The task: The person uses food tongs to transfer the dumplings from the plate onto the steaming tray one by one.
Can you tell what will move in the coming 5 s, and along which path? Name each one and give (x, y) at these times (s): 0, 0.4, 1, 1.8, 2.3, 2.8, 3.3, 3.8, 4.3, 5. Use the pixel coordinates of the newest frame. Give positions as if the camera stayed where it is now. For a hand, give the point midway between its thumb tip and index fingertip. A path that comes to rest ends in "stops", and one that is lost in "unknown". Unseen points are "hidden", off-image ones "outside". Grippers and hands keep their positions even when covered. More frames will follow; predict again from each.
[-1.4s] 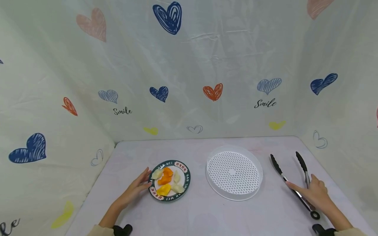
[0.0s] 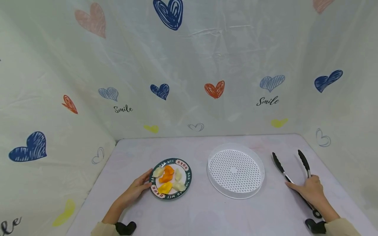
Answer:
black and steel food tongs: (299, 181) (300, 180) (295, 175) (264, 171) (235, 177) (210, 185) (202, 189) (200, 187) stops
right hand: (302, 184) (301, 184) (293, 178) (260, 172) (231, 178) (206, 188) (198, 192) stops

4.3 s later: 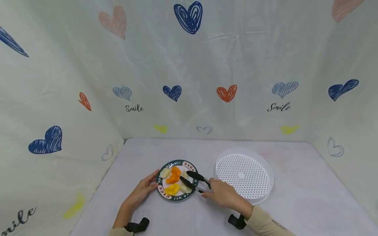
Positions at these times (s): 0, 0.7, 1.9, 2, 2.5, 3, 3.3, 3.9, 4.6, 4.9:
black and steel food tongs: (206, 189) (206, 187) (250, 172) (253, 174) (255, 175) (255, 176) (256, 175) (244, 179) (219, 192) (212, 195)
small white dumpling: (185, 175) (186, 174) (229, 154) (231, 155) (234, 158) stops
right hand: (204, 194) (204, 192) (248, 174) (251, 175) (253, 178) (254, 178) (255, 177) (238, 181) (215, 196) (210, 200)

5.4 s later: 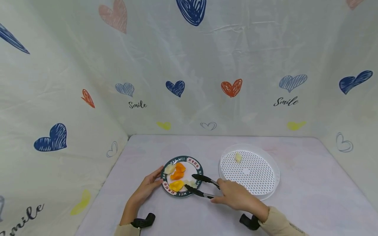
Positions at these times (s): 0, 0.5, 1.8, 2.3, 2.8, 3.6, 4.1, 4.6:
black and steel food tongs: (216, 192) (214, 191) (237, 175) (251, 177) (253, 179) (254, 178) (246, 179) (227, 186)
white dumpling: (191, 184) (191, 183) (209, 157) (224, 157) (228, 161) (231, 166) stops
right hand: (213, 197) (213, 199) (232, 180) (248, 178) (251, 179) (253, 179) (242, 182) (221, 189)

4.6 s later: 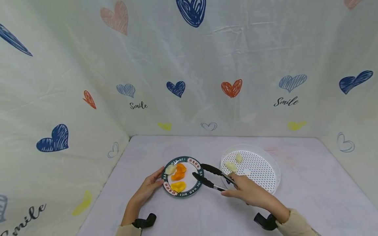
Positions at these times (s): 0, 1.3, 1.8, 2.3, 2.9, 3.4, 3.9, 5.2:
black and steel food tongs: (228, 186) (205, 196) (207, 194) (218, 187) (238, 176) (258, 171) (269, 170) (271, 171)
yellow dumpling: (178, 187) (178, 186) (180, 182) (189, 171) (211, 157) (233, 151) (247, 151) (250, 157)
right hand: (222, 189) (201, 200) (202, 198) (211, 190) (232, 178) (257, 172) (268, 174) (272, 175)

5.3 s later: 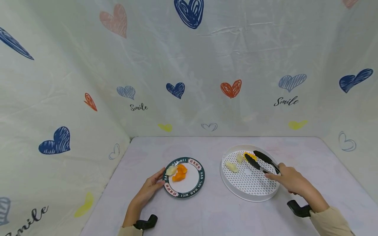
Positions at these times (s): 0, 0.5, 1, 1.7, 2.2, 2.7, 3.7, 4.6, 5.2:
black and steel food tongs: (272, 170) (260, 168) (237, 170) (211, 176) (204, 178) (203, 179) (209, 177) (247, 180) (264, 187)
orange dumpling: (182, 168) (182, 168) (182, 168) (182, 168) (182, 168) (182, 167) (184, 164) (213, 162) (228, 171)
right hand: (273, 174) (258, 171) (233, 172) (207, 178) (200, 181) (200, 183) (205, 179) (241, 181) (259, 191)

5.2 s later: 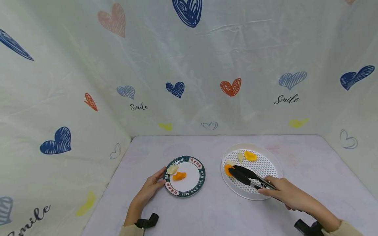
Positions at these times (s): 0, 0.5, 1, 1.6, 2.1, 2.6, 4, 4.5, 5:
black and steel food tongs: (265, 186) (267, 189) (268, 188) (249, 182) (222, 182) (205, 184) (200, 183) (203, 183) (204, 183)
orange dumpling: (229, 170) (231, 176) stops
right hand: (259, 189) (263, 192) (265, 190) (243, 183) (217, 185) (202, 185) (197, 185) (198, 186) (200, 187)

